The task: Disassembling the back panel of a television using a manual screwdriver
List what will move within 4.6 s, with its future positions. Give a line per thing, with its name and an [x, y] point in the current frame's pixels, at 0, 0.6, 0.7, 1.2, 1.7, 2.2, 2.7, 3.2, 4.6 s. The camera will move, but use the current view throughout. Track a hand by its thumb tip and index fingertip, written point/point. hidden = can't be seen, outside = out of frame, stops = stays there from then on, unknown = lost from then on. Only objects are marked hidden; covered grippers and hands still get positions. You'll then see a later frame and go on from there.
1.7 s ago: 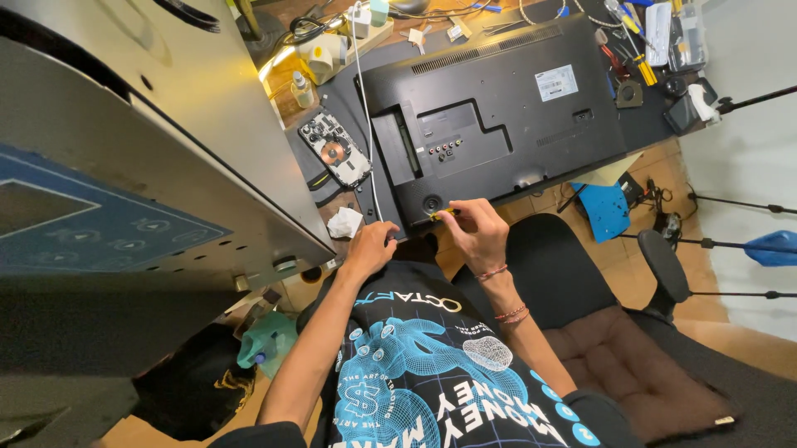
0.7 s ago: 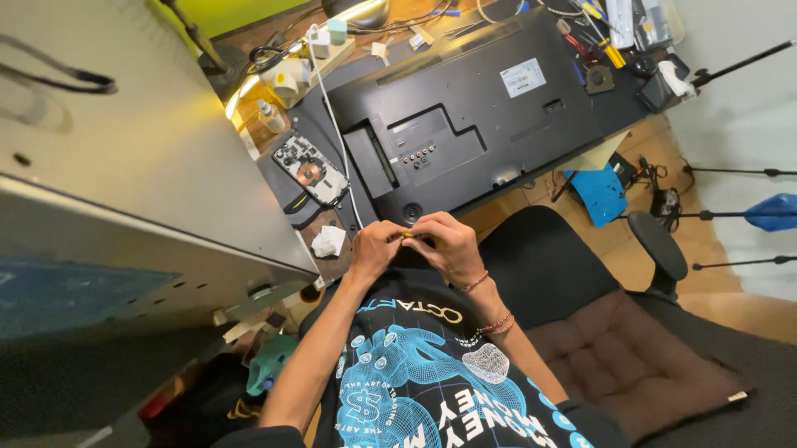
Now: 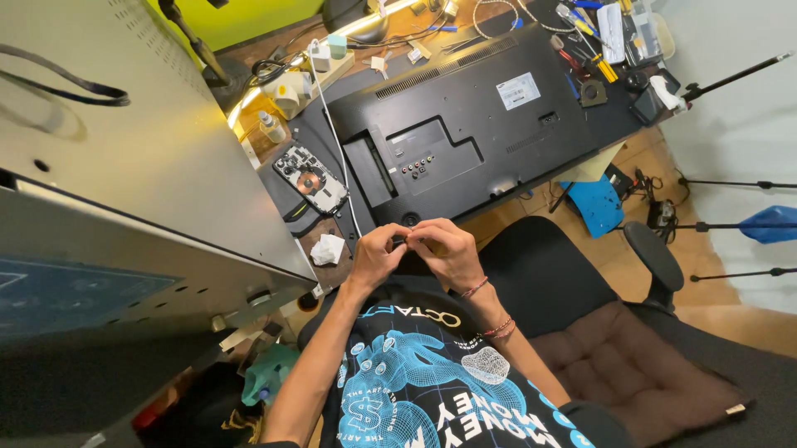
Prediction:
yellow-handled screwdriver: [406, 238] [412, 243] [412, 241] [413, 240] [409, 242] [411, 242] [411, 245] [409, 246] [425, 241]

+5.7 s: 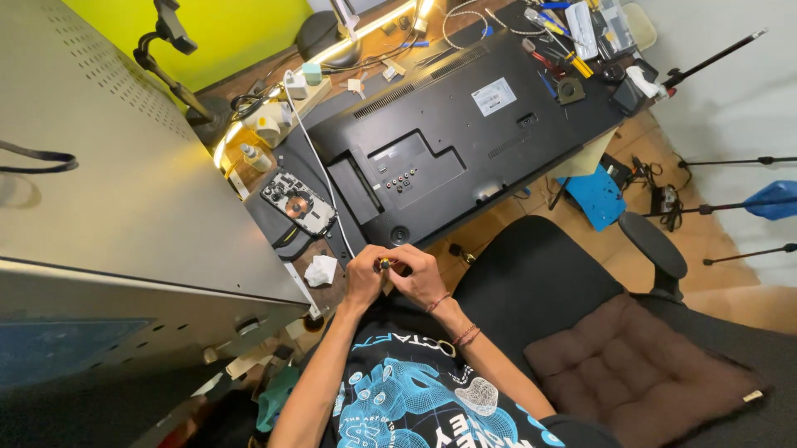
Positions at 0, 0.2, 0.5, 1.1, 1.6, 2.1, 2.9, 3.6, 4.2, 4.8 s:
yellow-handled screwdriver: [385, 264] [397, 258] [405, 258] [404, 259] [407, 254] [409, 258] [401, 251] [394, 252] [401, 251] [392, 255]
right hand: [385, 266]/[380, 255] [388, 260]/[385, 251] [393, 262]/[391, 249] [393, 260]/[392, 253] [393, 256]/[391, 253] [393, 259]/[392, 258] [384, 259]/[389, 240] [391, 257]/[391, 245] [401, 256]/[402, 245] [388, 259]/[390, 250]

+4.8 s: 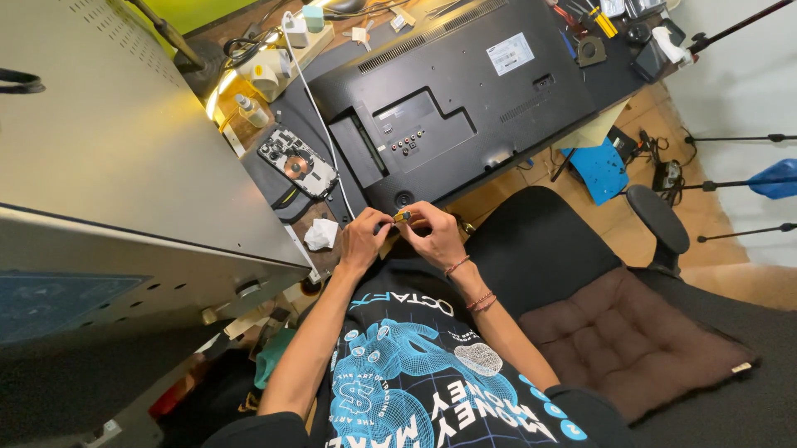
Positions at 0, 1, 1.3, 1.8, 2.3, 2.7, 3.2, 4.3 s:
yellow-handled screwdriver: [401, 218] [405, 217] [408, 218] [412, 214] [418, 213] [419, 210] [420, 206] [443, 182]
left hand: [391, 226]/[391, 222] [390, 236]/[387, 225] [391, 239]/[387, 222] [397, 241]/[388, 225] [391, 224]/[388, 223] [395, 218]/[395, 219] [387, 221]/[384, 218] [399, 202]/[401, 196]
right hand: [396, 222]/[399, 212] [407, 220]/[406, 209] [408, 222]/[409, 210] [411, 220]/[414, 207] [418, 218]/[420, 206] [418, 217]/[421, 204] [423, 211]/[426, 198] [443, 190]/[448, 174]

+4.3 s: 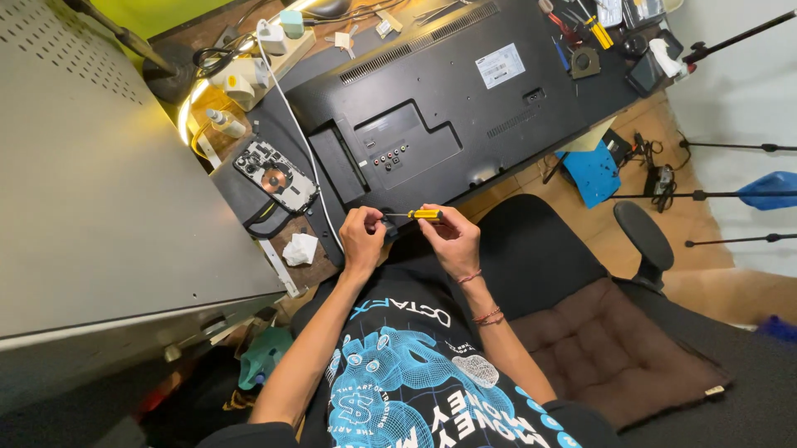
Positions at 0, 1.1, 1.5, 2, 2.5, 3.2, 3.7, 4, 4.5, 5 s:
yellow-handled screwdriver: [420, 214] [418, 231] [407, 234] [354, 248] [395, 234] [410, 226] [385, 158] [353, 84] [341, 59] [366, 62]
left hand: [378, 224]/[379, 219] [379, 228]/[374, 223] [381, 225]/[369, 226] [317, 240]/[313, 244] [319, 234]/[324, 232] [355, 229]/[354, 204] [331, 157]/[307, 123] [319, 145]/[284, 119] [320, 103]/[279, 82] [325, 105]/[286, 76]
right hand: [419, 221]/[424, 206] [419, 237]/[425, 222] [408, 241]/[414, 226] [356, 256]/[358, 239] [398, 241]/[402, 226] [413, 233]/[421, 221] [387, 164]/[395, 150] [356, 91]/[362, 75] [347, 66]/[350, 53] [368, 70]/[374, 56]

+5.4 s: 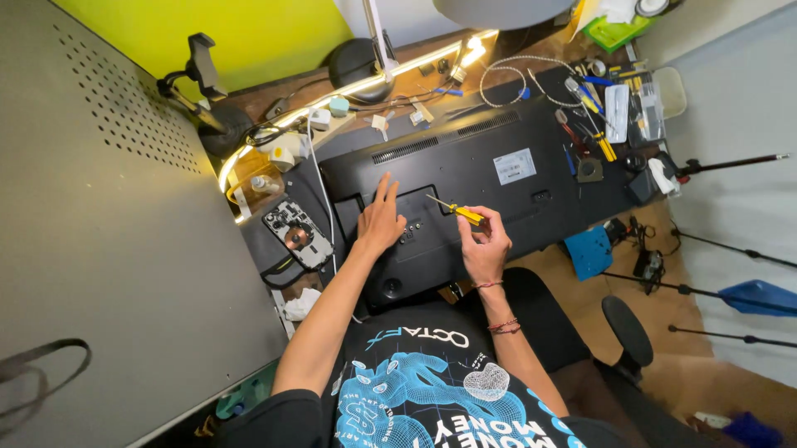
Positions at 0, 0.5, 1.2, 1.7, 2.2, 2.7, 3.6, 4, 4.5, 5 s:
yellow-handled screwdriver: [461, 210] [555, 209] [627, 107] [665, 75] [659, 130] [671, 215] [617, 234] [584, 242] [558, 243] [560, 241]
left hand: [399, 219]/[397, 187] [431, 230]/[438, 212] [568, 137]/[565, 103] [585, 115]/[579, 73] [591, 146]/[591, 112] [589, 212]/[600, 178] [495, 221]/[506, 200] [477, 236]/[479, 216] [471, 240]/[476, 230] [470, 241]/[476, 232]
right hand: [459, 217]/[469, 209] [556, 212]/[569, 209] [627, 109]/[635, 108] [664, 74]/[671, 74] [662, 126]/[667, 125] [675, 213]/[679, 214] [620, 231]/[626, 230] [582, 242]/[591, 238] [551, 245]/[556, 240] [551, 243]/[561, 238]

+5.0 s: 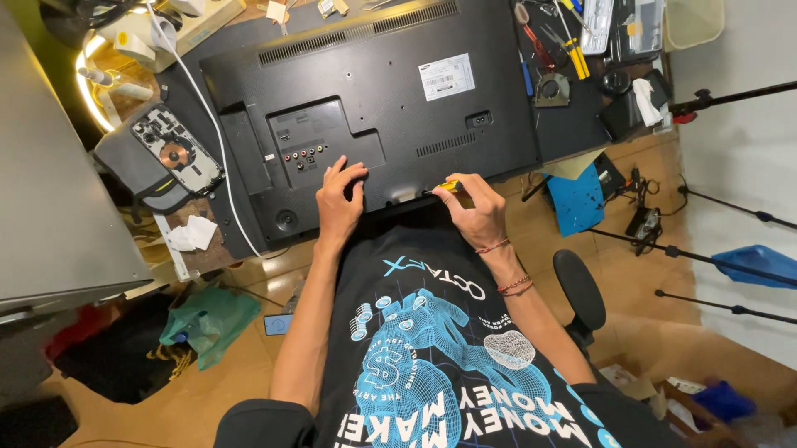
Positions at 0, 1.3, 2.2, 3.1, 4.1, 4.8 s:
yellow-handled screwdriver: [446, 187] [441, 189] [429, 194] [444, 185] [436, 186] [436, 187]
left hand: [362, 184]/[367, 173] [362, 183]/[366, 175] [396, 198]/[402, 172] [436, 188]/[446, 180] [428, 188]/[440, 181] [427, 190]/[437, 183]
right hand: [435, 189]/[447, 183] [431, 191]/[443, 185] [424, 200]/[422, 196] [443, 186]/[440, 181] stops

